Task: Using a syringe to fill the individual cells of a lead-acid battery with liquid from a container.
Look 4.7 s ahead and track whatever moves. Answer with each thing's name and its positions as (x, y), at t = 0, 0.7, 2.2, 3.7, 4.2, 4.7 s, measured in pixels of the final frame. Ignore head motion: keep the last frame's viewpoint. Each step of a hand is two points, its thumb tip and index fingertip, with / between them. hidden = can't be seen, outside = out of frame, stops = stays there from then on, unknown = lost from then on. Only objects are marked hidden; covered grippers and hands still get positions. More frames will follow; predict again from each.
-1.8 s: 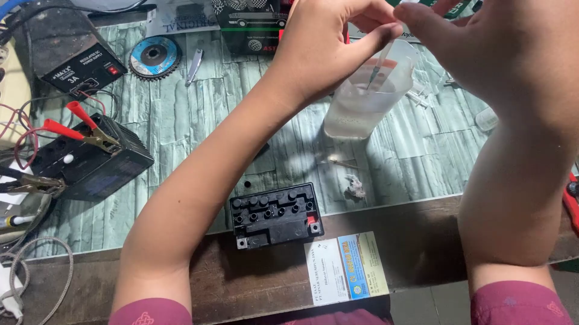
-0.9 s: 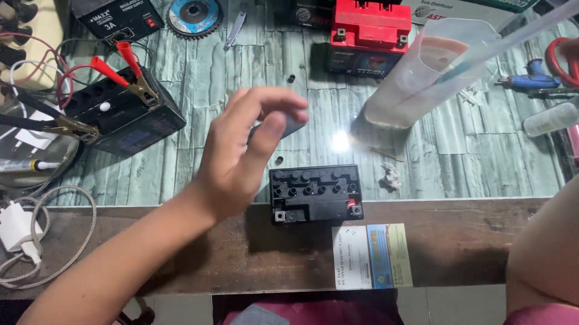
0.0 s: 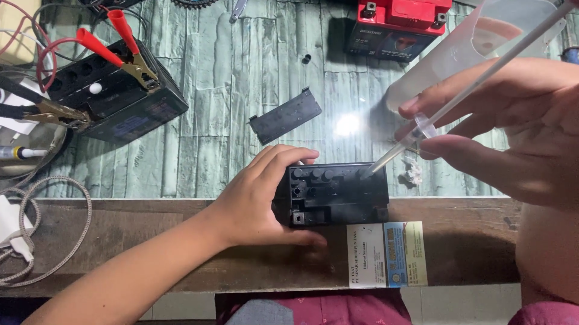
clear plastic syringe: (432, 120) (405, 152) (387, 153) (402, 150) stops
left hand: (320, 246)/(316, 154) (321, 240)/(315, 157) (321, 241)/(317, 158) (358, 184)/(361, 172) (348, 178)/(361, 170) (349, 179)/(360, 170)
right hand: (426, 152)/(419, 111) (394, 181)/(479, 67) (374, 183)/(447, 76) (387, 170)/(483, 76) (389, 165)/(485, 72) (389, 164)/(475, 71)

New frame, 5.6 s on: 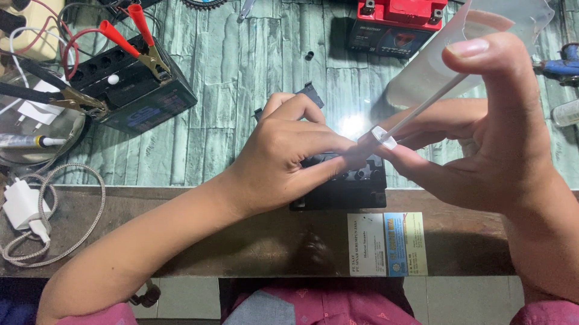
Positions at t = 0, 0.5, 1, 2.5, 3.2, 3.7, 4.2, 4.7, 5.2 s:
clear plastic syringe: (393, 132) (395, 132) (398, 130) (401, 126) (405, 126) (418, 130) (415, 123) (405, 127) (369, 148)
left hand: (351, 161)/(362, 156) (353, 160)/(362, 156) (355, 159)/(366, 153) (359, 157)/(366, 152) (360, 158)/(365, 153) (363, 159)/(372, 151) (355, 155)/(360, 147) (352, 152)/(356, 149) (284, 118)/(329, 148)
right hand: (386, 145)/(452, 52) (391, 137)/(458, 45) (390, 135)/(470, 42) (390, 133)/(461, 43) (385, 134)/(471, 38) (400, 135)/(396, 144) (391, 132)/(384, 135) (383, 130)/(403, 115) (366, 158)/(410, 97)

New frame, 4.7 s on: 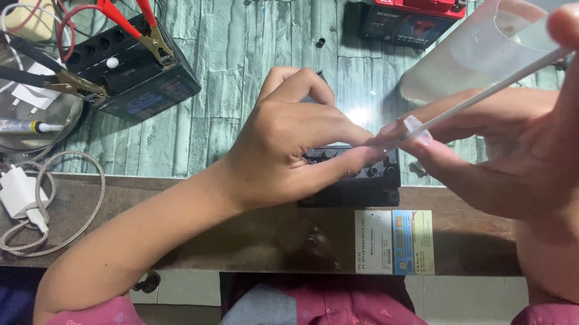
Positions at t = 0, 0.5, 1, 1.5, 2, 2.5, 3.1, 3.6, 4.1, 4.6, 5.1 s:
clear plastic syringe: (430, 125) (389, 145) (395, 146) (386, 147) (380, 151) (374, 155) (369, 157) (370, 157) (370, 157) (370, 157) (380, 159)
left hand: (371, 149)/(375, 146) (298, 111)/(341, 143) (298, 111)/(341, 147) (302, 111)/(342, 145) stops
right hand: (403, 126)/(428, 111) (383, 155)/(443, 92) (380, 165)/(453, 93) (374, 163)/(440, 91) (371, 159)/(427, 99) (367, 166)/(409, 110) (365, 168)/(401, 120) (367, 160)/(398, 121) (366, 160)/(402, 122) (367, 159)/(401, 120) (374, 163)/(426, 125)

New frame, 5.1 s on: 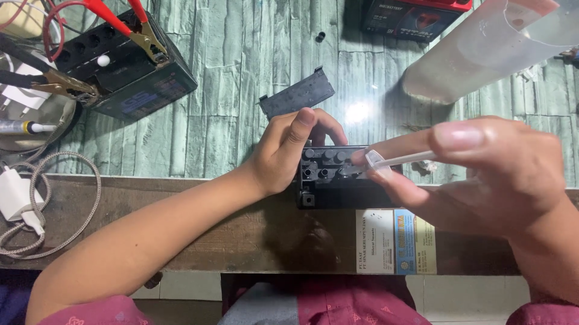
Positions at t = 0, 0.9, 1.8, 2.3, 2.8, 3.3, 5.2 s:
clear plastic syringe: (385, 162) (383, 157) (380, 156) (378, 156) (375, 157) (372, 159) (427, 140)
right hand: (378, 165)/(435, 129) (380, 162)/(436, 122) (376, 157)/(413, 125) (373, 155)/(408, 124) (364, 156)/(391, 137) (361, 165)/(382, 141) (438, 143)/(465, 97)

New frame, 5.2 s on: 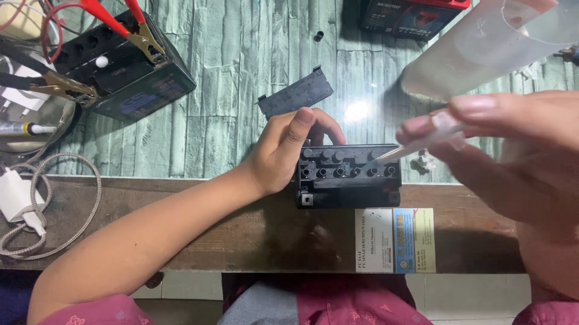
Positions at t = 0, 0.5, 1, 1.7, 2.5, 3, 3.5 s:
clear plastic syringe: (425, 140) (513, 60) outside outside (548, 7) (555, 0) (555, 14)
left hand: (304, 112)/(341, 145) (333, 116)/(351, 127) (390, 86)/(392, 74) outside (516, 21)/(528, 22) (517, 26)/(513, 23) (513, 40)/(509, 27)

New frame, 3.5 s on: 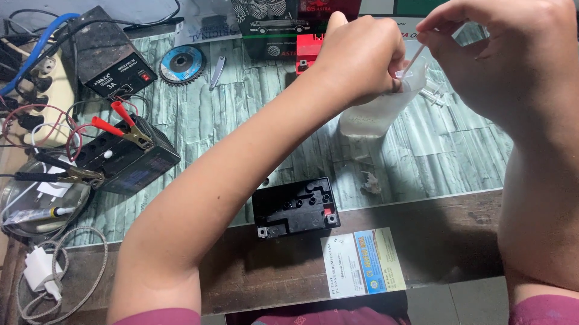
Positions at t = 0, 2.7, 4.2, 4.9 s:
clear plastic syringe: (404, 70) (403, 60) (425, 45) (411, 48)
left hand: (397, 87)/(386, 81) (418, 49)/(409, 44) (331, 72)/(309, 86) (278, 119)/(266, 131)
right hand: (425, 26)/(426, 33) (428, 16)/(426, 8) (439, 9)/(436, 24) (425, 18)/(425, 15)

